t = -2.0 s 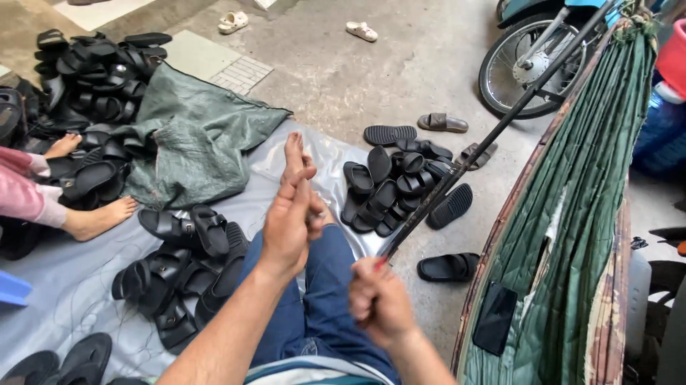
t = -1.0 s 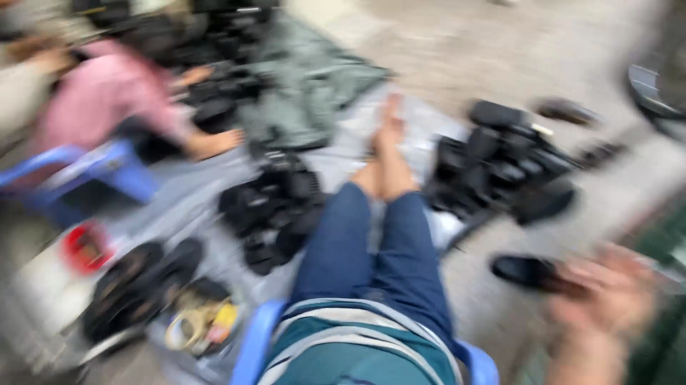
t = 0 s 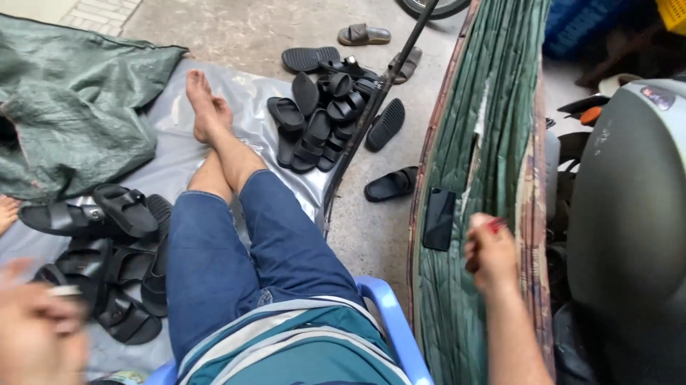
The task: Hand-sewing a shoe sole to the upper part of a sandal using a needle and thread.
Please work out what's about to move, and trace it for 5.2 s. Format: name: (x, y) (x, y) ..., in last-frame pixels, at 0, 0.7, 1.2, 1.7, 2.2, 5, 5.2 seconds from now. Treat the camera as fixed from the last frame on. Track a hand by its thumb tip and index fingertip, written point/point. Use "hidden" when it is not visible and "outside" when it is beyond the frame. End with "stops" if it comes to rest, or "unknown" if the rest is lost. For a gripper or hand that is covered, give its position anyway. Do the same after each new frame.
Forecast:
black buckled slide sandal: (156, 276) (156, 276) (156, 276) (156, 276) (156, 276) (156, 276) (125, 281)
black smartphone: (438, 219) (443, 213) (434, 214) (431, 232) stops
red lighter: (493, 226) (415, 285) stops
small white thread bobbin: (64, 291) (159, 322) (168, 326) (166, 319) hidden hidden hidden
left hand: (50, 296)/(54, 285) (140, 290)/(158, 283) (154, 295)/(171, 287) (147, 299)/(143, 273) outside (131, 281)/(141, 277) (164, 305)/(151, 300)
right hand: (475, 225)/(472, 224) (433, 221)/(464, 213) (422, 219)/(461, 208) (432, 252)/(462, 240) (430, 286)/(446, 268) (180, 118)/(203, 138) (180, 126)/(209, 146)

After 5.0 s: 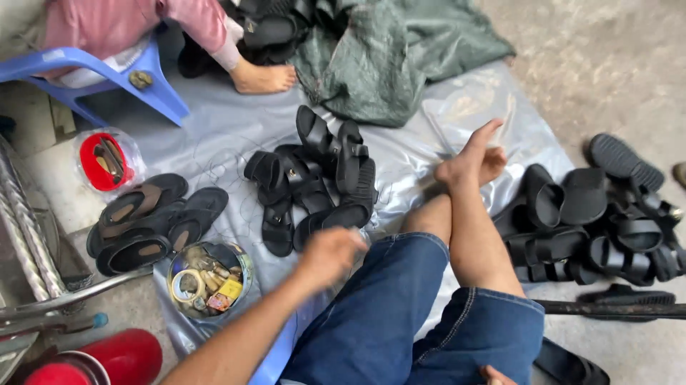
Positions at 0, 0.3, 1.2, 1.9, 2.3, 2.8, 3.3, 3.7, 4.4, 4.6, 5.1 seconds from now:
black buckled slide sandal: (331, 221) (333, 224) (452, 264) (453, 330) (460, 346) (470, 355) (468, 350) (466, 349) (460, 345) (457, 340) (460, 345)
small white thread bobbin: hidden hidden (377, 283) hidden hidden outside outside outside outside outside outside
left hand: (354, 247)/(361, 249) (330, 239)/(324, 222) (384, 253)/(399, 236) outside/(421, 332) outside/(430, 352) outside/(442, 384) outside outside/(443, 380) outside/(440, 374) outside/(448, 376) outside/(454, 381)
right hand: (498, 123)/(490, 150) (486, 126)/(484, 158) (447, 338)/(491, 301) outside/(449, 366) outside outside outside outside outside outside outside

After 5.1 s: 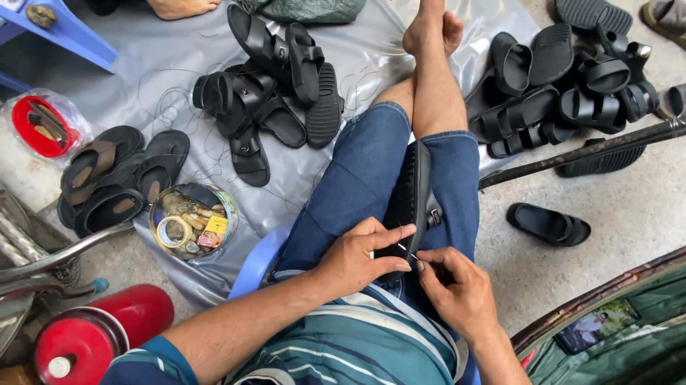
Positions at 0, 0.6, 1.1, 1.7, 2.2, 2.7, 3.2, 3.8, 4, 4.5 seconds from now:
black buckled slide sandal: (415, 201) (417, 217) (417, 221) (414, 214) (408, 215) (408, 215) (413, 206) (435, 219) (430, 219) (425, 225)
sewing awl needle: (414, 257) (420, 265) (416, 267) (409, 261) (634, 264) (557, 266) (476, 268) (662, 142) (658, 87) (615, 23)
small white thread bobbin: (371, 255) hidden hidden hidden hidden (223, 192) hidden hidden hidden hidden
left hand: (400, 268)/(411, 232) (374, 259)/(378, 259) (369, 261)/(382, 260) (378, 265)/(407, 250) (344, 242)/(365, 228) (257, 235)/(276, 197) (401, 256)/(400, 196) (390, 284)/(419, 239) (387, 291)/(415, 246) (371, 288)/(393, 260)
right hand: (423, 270)/(420, 260) (436, 291)/(421, 292) (415, 289)/(413, 267) (418, 289)/(409, 259) (627, 286)/(656, 265) (533, 263)/(540, 243) (468, 282)/(463, 282) (638, 173)/(645, 177) (635, 128)/(640, 121) (593, 68)/(603, 60)

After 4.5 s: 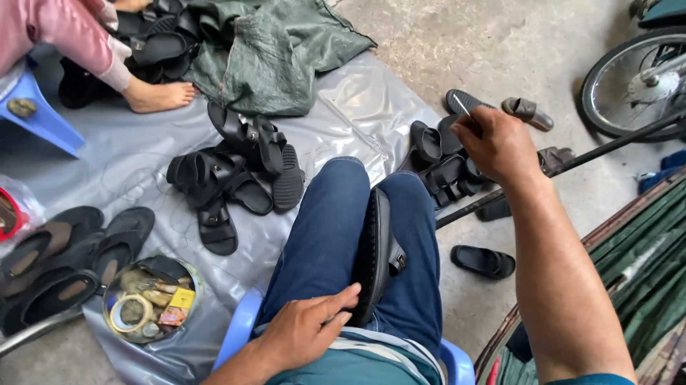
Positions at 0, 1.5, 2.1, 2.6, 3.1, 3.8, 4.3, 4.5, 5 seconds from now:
black buckled slide sandal: (375, 255) (371, 245) (372, 241) (371, 241) (375, 241) (368, 244) (366, 247) (367, 250) (369, 239)
sewing awl needle: (463, 108) (370, 295) (369, 295) (368, 295) (376, 293) (384, 295) (368, 299) (371, 303) (408, 304)
left hand: (338, 320)/(354, 290) (350, 314)/(360, 273) (351, 311)/(360, 273) (351, 311)/(360, 274) (361, 311)/(371, 278) (325, 309)/(329, 308) (343, 297)/(347, 277) (339, 304)/(367, 288) (363, 299)/(366, 298)
right hand: (459, 133)/(464, 129) (398, 317)/(375, 293) (402, 318)/(372, 292) (401, 317)/(372, 292) (400, 314)/(378, 297) (395, 309)/(389, 295) (381, 313)/(373, 302) (396, 326)/(376, 304) (398, 324)/(389, 286)

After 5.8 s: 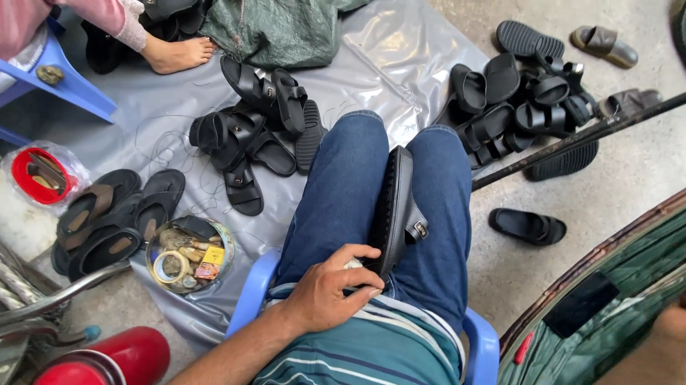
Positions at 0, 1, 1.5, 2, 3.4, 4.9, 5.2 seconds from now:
left hand: (370, 295)/(377, 289) (365, 289)/(378, 265) (350, 272)/(360, 255) (378, 288)/(373, 250) (378, 276)/(388, 233) (372, 273)/(379, 245) (356, 278)/(362, 277)
right hand: (639, 273)/(627, 275) (409, 264)/(405, 257) (406, 263)/(403, 258) (403, 261)/(401, 255) (433, 282)/(400, 257) (418, 279)/(410, 262) (415, 280)/(398, 256)

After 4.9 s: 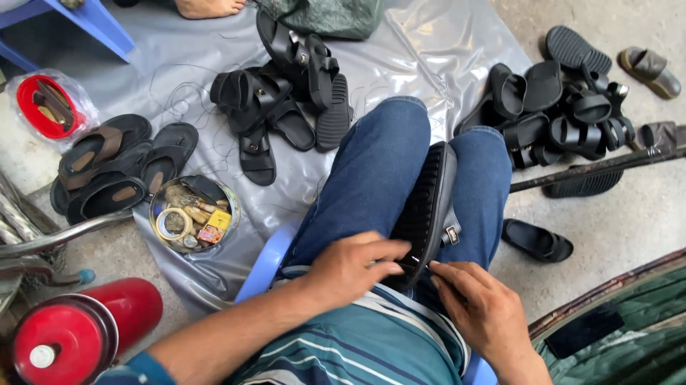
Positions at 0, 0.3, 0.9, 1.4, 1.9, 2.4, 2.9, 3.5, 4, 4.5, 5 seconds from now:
black buckled slide sandal: (429, 214) (427, 211) (427, 211) (422, 204) (418, 212) (408, 207) (416, 214) (419, 212) (415, 216) (421, 207) (420, 205)
sewing awl needle: (428, 267) (422, 265) (432, 274) (440, 282) (440, 265) hidden hidden (435, 268) (421, 260) (412, 258) (413, 257)
small white thread bobbin: hidden (366, 261) hidden hidden hidden hidden (330, 242) (296, 209) (267, 180) (375, 255) (377, 253)
left hand: (394, 276)/(405, 247) (381, 281)/(388, 280) (386, 258)/(423, 251) (412, 272)/(416, 271) (388, 279)/(394, 277) (373, 281)/(381, 279) (359, 273)/(372, 261) (380, 267)/(398, 246) (327, 208)/(325, 196) (392, 270)/(404, 237) (395, 268)/(411, 233)
right hand: (440, 288)/(435, 269) (437, 288)/(423, 261) (450, 305)/(429, 263) (462, 313)/(440, 265) (425, 284)/(425, 294) (593, 285)/(579, 273) (428, 284)/(424, 274) (426, 272)/(419, 259) (448, 289)/(424, 261) (447, 283)/(418, 257) (444, 286)/(421, 256)

